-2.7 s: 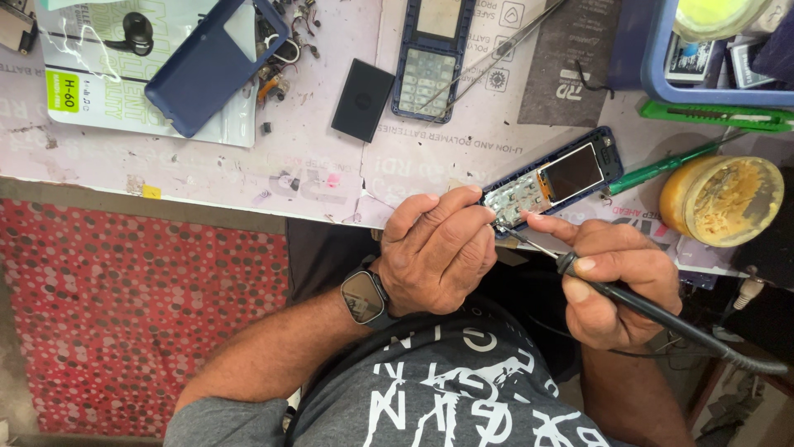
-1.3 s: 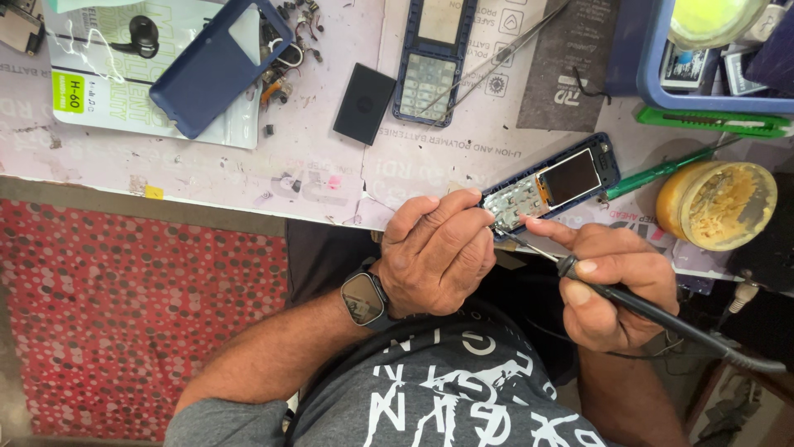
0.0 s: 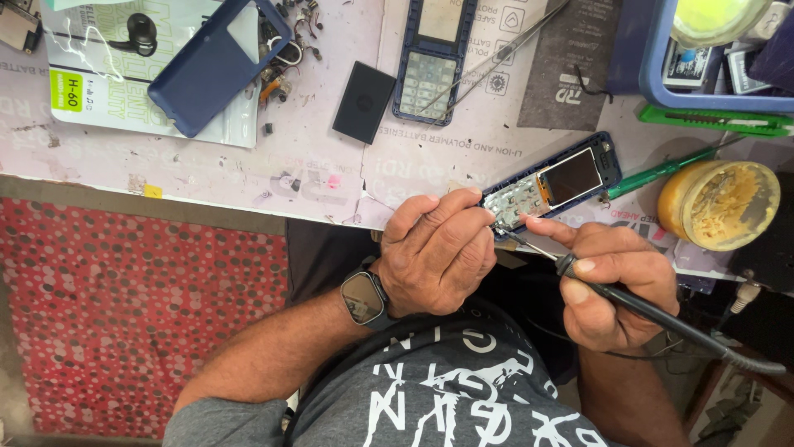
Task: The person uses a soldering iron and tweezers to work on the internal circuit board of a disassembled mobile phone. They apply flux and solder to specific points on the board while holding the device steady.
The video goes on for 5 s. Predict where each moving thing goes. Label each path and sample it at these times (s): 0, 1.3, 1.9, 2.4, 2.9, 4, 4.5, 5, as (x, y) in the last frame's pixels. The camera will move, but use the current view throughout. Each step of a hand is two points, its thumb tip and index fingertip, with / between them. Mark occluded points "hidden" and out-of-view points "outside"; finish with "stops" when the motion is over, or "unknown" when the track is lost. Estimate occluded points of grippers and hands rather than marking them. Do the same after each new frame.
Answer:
black soldering iron: (620, 297) (618, 298) (619, 297) (618, 297) (617, 296) (621, 301) (614, 341) (645, 286)
left hand: (488, 233)/(484, 227) (488, 235)/(483, 228) (486, 234)/(483, 228) (486, 233)/(483, 227) (486, 233)/(483, 227) (488, 236)/(484, 231) (514, 274)/(514, 274) (500, 206)/(504, 215)
right hand: (579, 277)/(592, 264) (577, 279)/(590, 266) (577, 279)/(590, 265) (577, 276)/(590, 264) (576, 276)/(589, 262) (577, 280)/(590, 268) (571, 314)/(581, 312) (596, 265)/(615, 261)

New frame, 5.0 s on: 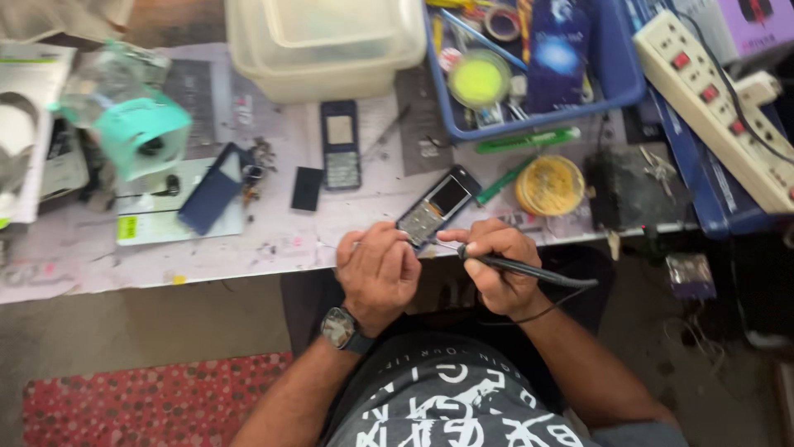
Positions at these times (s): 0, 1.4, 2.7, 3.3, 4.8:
black soldering iron: (502, 262) hidden (673, 250) (690, 250) (677, 281)
green tester screwdriver: (501, 183) hidden (591, 183) (595, 185) (580, 219)
left hand: (407, 246)/(407, 249) (405, 230)/(405, 231) stops
right hand: (473, 260)/(475, 252) (484, 193)/(478, 190) (622, 206)/(679, 215) (635, 202)/(692, 211) (619, 244)/(678, 252)

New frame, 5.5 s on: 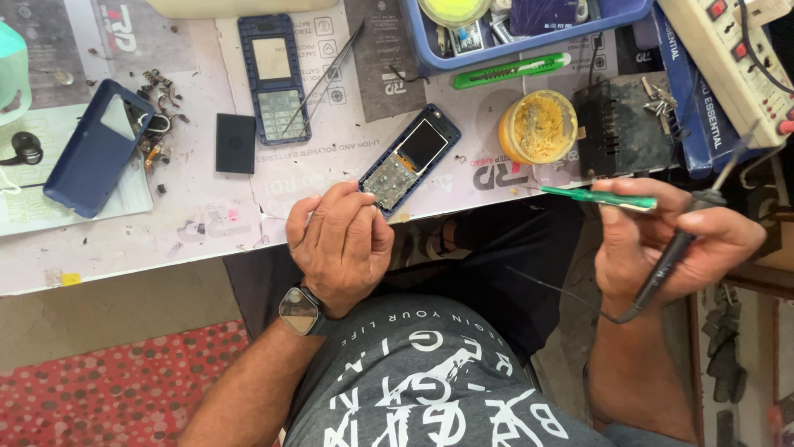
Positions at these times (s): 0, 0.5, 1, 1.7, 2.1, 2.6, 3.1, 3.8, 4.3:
black soldering iron: (680, 243) (669, 236) (694, 228) (735, 216) (705, 204) (706, 207) (727, 210) (607, 258) (526, 235)
green tester screwdriver: (589, 196) (578, 197) (610, 170) (647, 154) (629, 140) (630, 143) (638, 148) (513, 213) (439, 208)
right hand: (609, 202)/(681, 211) (606, 202)/(673, 213) (638, 182)/(708, 201) (671, 170)/(747, 190) (649, 157)/(719, 175) (648, 158)/(719, 176) (663, 160)/(736, 181) (544, 219)/(622, 219) (466, 222)/(520, 213)

